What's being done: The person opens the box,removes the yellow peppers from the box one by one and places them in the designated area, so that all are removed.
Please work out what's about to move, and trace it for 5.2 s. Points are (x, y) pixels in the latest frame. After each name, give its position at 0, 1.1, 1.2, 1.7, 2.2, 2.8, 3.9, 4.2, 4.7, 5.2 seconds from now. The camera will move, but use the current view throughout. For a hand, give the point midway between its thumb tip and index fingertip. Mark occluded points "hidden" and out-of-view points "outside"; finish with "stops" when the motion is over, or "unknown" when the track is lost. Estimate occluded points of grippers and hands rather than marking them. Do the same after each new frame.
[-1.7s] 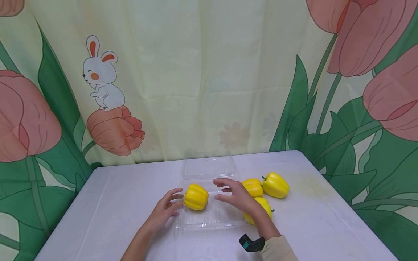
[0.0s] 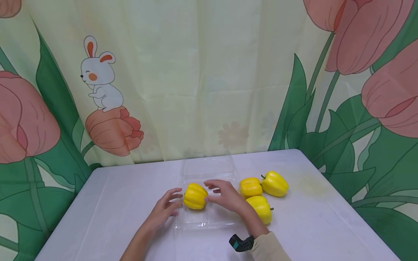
yellow bell pepper: (195, 196) (196, 196) (196, 196) (196, 196) (196, 197) (196, 198) (197, 192) (199, 191) stops

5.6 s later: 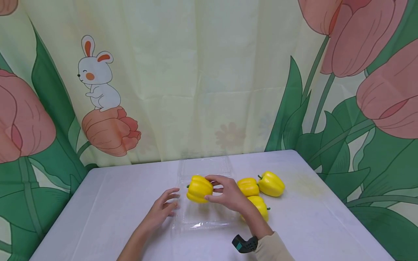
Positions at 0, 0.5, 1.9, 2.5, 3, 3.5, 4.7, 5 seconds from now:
yellow bell pepper: (200, 188) (202, 188) (209, 187) (211, 187) (214, 186) (217, 186) (224, 185) (225, 185)
right hand: (206, 188) (208, 187) (216, 186) (218, 186) (221, 185) (224, 185) (231, 185) (233, 184)

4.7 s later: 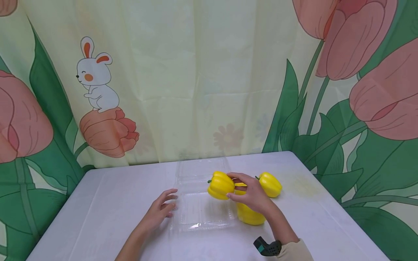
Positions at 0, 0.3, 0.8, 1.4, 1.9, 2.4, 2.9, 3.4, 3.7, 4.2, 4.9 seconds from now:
yellow bell pepper: (221, 186) (223, 185) (226, 185) (230, 184) (234, 184) (238, 184) (241, 184) (244, 184) (246, 184) (251, 184) (256, 184)
right hand: (229, 185) (231, 185) (234, 184) (238, 183) (242, 184) (246, 184) (249, 184) (252, 184) (254, 184) (259, 185) (264, 185)

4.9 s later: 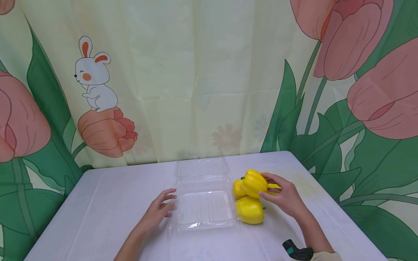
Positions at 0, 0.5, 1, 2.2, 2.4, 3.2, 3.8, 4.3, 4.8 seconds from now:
yellow bell pepper: (255, 183) (258, 184) (262, 186) (269, 190) (270, 192) (275, 198) (277, 201) stops
right hand: (263, 184) (266, 185) (270, 186) (278, 190) (280, 191) (283, 196) (284, 200) (285, 202) unknown

